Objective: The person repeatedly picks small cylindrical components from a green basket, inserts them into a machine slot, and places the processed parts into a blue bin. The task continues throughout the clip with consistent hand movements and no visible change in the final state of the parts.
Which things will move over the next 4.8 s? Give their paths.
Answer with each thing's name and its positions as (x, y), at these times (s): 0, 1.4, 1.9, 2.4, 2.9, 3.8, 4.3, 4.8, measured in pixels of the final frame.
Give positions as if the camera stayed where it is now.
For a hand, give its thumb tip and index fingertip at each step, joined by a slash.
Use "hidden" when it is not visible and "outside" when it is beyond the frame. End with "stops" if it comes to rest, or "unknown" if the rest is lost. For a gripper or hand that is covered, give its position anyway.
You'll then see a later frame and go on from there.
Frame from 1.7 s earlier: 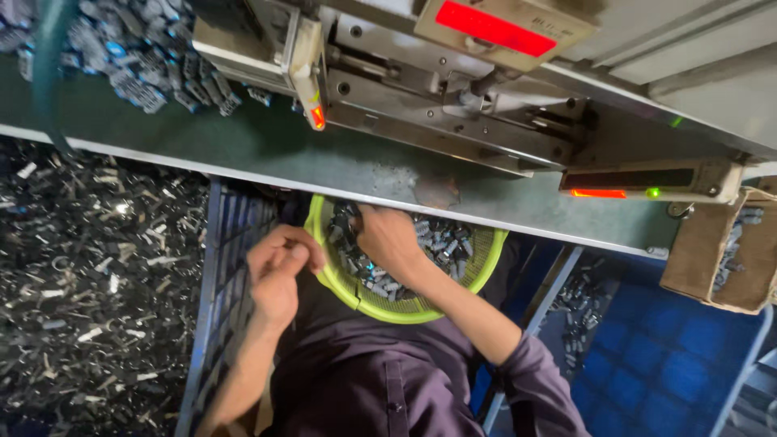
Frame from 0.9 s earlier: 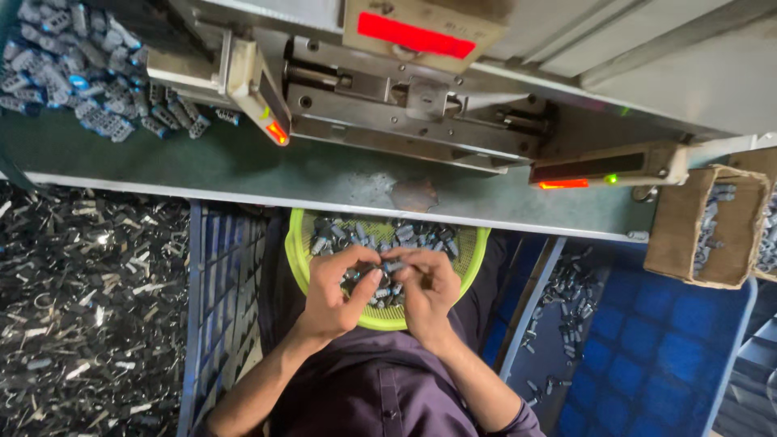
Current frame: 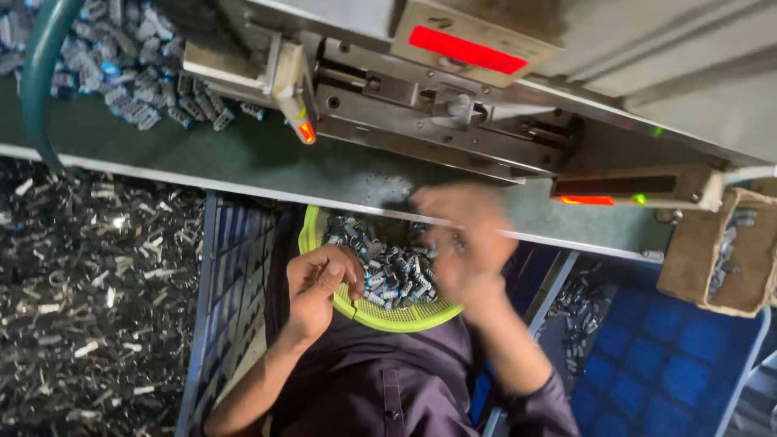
small grey lock cylinder: hidden hidden (399, 255) (391, 279) (408, 281) (457, 109) hidden hidden
left hand: (335, 263)/(349, 280) (364, 257)/(377, 249) (366, 270)/(381, 258) (388, 280)/(401, 265) (387, 279)/(397, 278) (356, 250)/(360, 227) (368, 259)/(375, 256) (372, 275)/(380, 276)
right hand: (433, 225)/(428, 202) (466, 107)/(468, 102) (415, 257)/(412, 250) (393, 277)/(399, 272) (396, 280)/(402, 274) (472, 116)/(471, 106) (419, 259)/(415, 257) (384, 282)/(397, 264)

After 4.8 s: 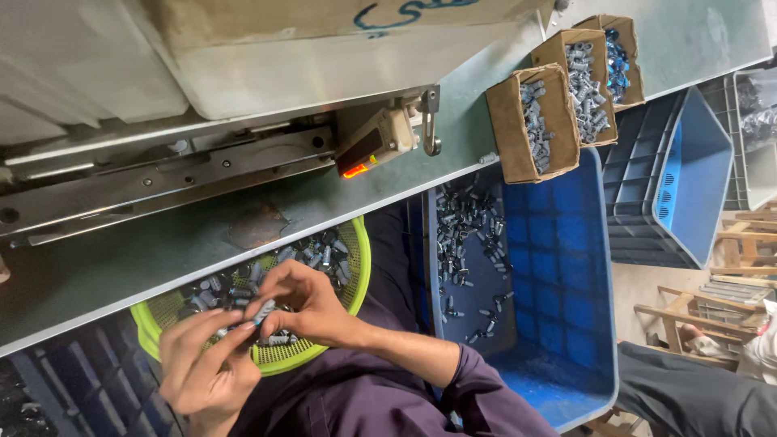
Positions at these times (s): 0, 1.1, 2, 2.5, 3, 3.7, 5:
small grey lock cylinder: (262, 312) (181, 127) hidden hidden hidden hidden hidden
small grey lock cylinder: hidden hidden (250, 310) (272, 301) (282, 293) (186, 130) hidden
bunch of black-headed keys: hidden hidden (215, 340) (237, 325) (250, 363) (151, 258) (211, 349)
left hand: (241, 324)/(245, 323) (67, 414)/(96, 388) (240, 331)/(216, 317) (242, 320)/(234, 307) (240, 369)/(226, 372) (195, 236)/(168, 283) (233, 335)/(217, 335)
right hand: (264, 320)/(268, 295) (204, 119)/(181, 116) (250, 310)/(253, 298) (280, 299)/(286, 280) (281, 289)/(287, 279) (215, 124)/(178, 117) (263, 296)/(279, 283)

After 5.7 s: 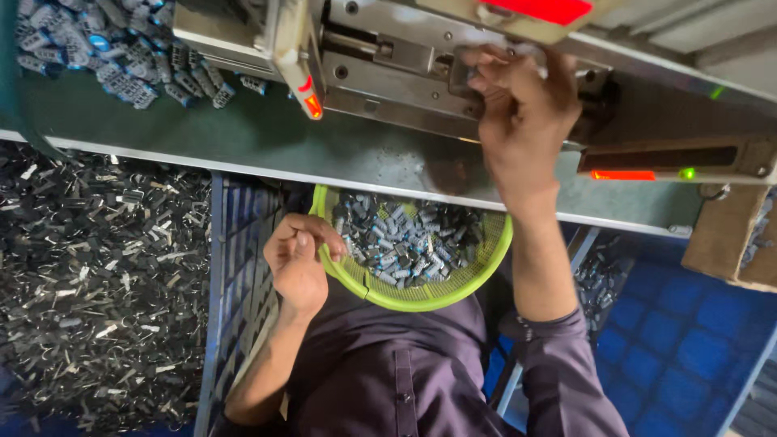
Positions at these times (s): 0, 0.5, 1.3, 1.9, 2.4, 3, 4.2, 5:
small grey lock cylinder: hidden hidden (410, 250) (482, 75) (477, 73) hidden hidden hidden
small grey lock cylinder: hidden hidden hidden hidden hidden (423, 229) (480, 74) hidden
bunch of black-headed keys: hidden hidden (377, 249) (363, 158) (332, 163) (380, 237) (182, 161) hidden
left hand: (299, 235)/(320, 231) (293, 227)/(304, 229) (397, 249)/(393, 247) (401, 148)/(368, 169) (370, 154)/(365, 153) (423, 233)/(411, 221) (189, 122)/(185, 120) (35, 245)/(31, 229)
right hand: (493, 78)/(485, 78) (374, 233)/(366, 210) (422, 249)/(430, 241) (500, 90)/(501, 94) (423, 208)/(422, 198) (431, 234)/(431, 219) (461, 227)/(461, 226) (411, 252)/(414, 233)

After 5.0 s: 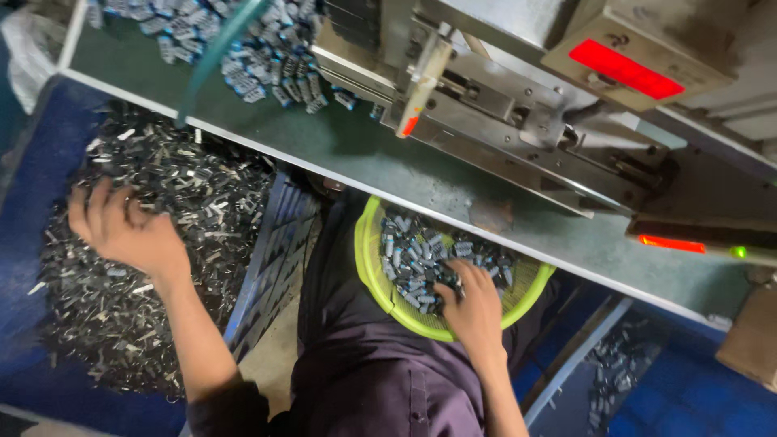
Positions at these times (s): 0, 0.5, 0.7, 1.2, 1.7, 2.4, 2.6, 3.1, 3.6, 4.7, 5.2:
small grey lock cylinder: hidden hidden hidden hidden hidden (465, 286) (469, 281) (545, 136) (549, 131) hidden hidden
small grey lock cylinder: hidden hidden hidden hidden hidden hidden hidden hidden hidden (479, 278) (553, 130)
bunch of black-headed keys: hidden hidden hidden hidden hidden (432, 282) (413, 291) (398, 262) hidden (429, 292) (437, 194)
left hand: (130, 198)/(133, 184) (362, 232)/(365, 233) (390, 250)/(393, 250) (369, 268)/(380, 256) (393, 285)/(394, 266) (452, 287)/(450, 282) (437, 296)/(434, 294) (412, 257)/(413, 253) (419, 242)/(422, 237) (448, 296)/(440, 284) (463, 199)/(450, 196)
right hand: (443, 284)/(450, 266) (423, 237)/(432, 221) (429, 242)/(431, 236) (428, 266)/(436, 251) (432, 272)/(438, 269) (455, 289)/(479, 282) (463, 280)/(482, 278) (554, 159)/(557, 145) (528, 231)/(522, 230) (471, 280)/(488, 274) (573, 148)/(575, 126)

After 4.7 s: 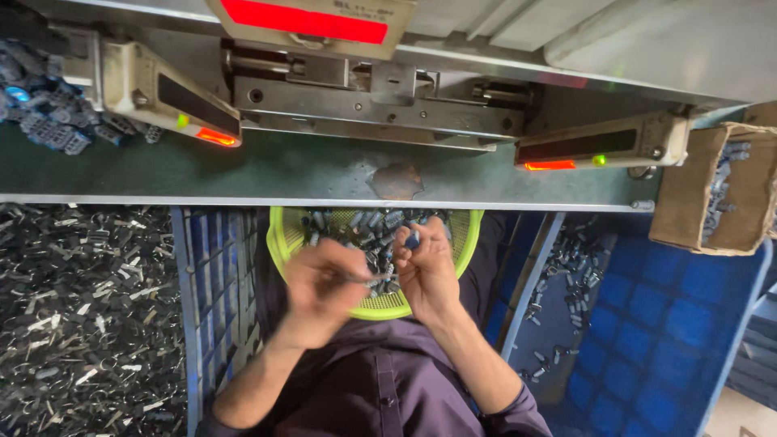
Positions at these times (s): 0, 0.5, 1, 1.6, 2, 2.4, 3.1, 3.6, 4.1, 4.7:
small grey lock cylinder: (413, 240) (411, 70) (397, 76) hidden hidden hidden hidden hidden hidden hidden
small grey lock cylinder: hidden hidden hidden (372, 238) (398, 231) (409, 73) (414, 73) hidden hidden hidden
bunch of black-headed keys: (352, 279) (333, 174) (312, 181) (335, 250) hidden hidden hidden hidden hidden hidden
bunch of black-headed keys: hidden hidden hidden hidden hidden hidden (300, 158) (295, 159) (303, 192) (345, 262)
left hand: (373, 276)/(361, 267) (360, 170)/(347, 171) (338, 180)/(318, 171) (358, 247)/(350, 234) (296, 270)/(316, 265) (327, 150)/(314, 172) (325, 143)/(315, 168) (325, 142)/(317, 167) (341, 182)/(332, 190) (360, 258)/(370, 254)
right hand: (406, 244)/(421, 233) (442, 81)/(429, 58) (394, 186)/(383, 186) (378, 241)/(385, 228) (394, 233)/(412, 223) (432, 81)/(422, 71) (383, 244)/(365, 241) (333, 219)/(339, 201) (353, 259)/(353, 246) (385, 253)/(391, 239)

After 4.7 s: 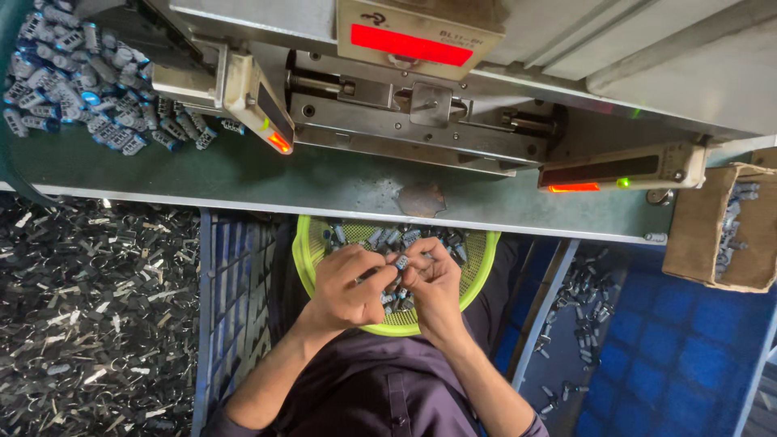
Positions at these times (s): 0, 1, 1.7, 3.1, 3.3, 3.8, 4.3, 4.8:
small grey lock cylinder: (401, 262) (435, 106) hidden hidden hidden hidden hidden hidden
small grey lock cylinder: hidden hidden (411, 252) (441, 106) (441, 106) hidden hidden hidden
small grey lock cylinder: hidden hidden hidden hidden hidden (381, 283) (409, 261) (454, 183)
bunch of black-headed keys: (368, 274) (326, 176) (361, 272) (310, 170) (310, 167) hidden hidden hidden
left hand: (382, 272)/(393, 268) (361, 174)/(328, 189) (389, 268)/(385, 259) (337, 155)/(329, 175) (337, 155)/(329, 177) (368, 273)/(362, 260) (395, 264)/(392, 255) (320, 212)/(339, 215)
right hand: (404, 270)/(410, 257) (465, 117)/(444, 107) (419, 258)/(430, 242) (390, 272)/(376, 260) (352, 248)/(352, 234) (383, 293)/(382, 274) (411, 264)/(424, 255) (457, 184)/(480, 175)

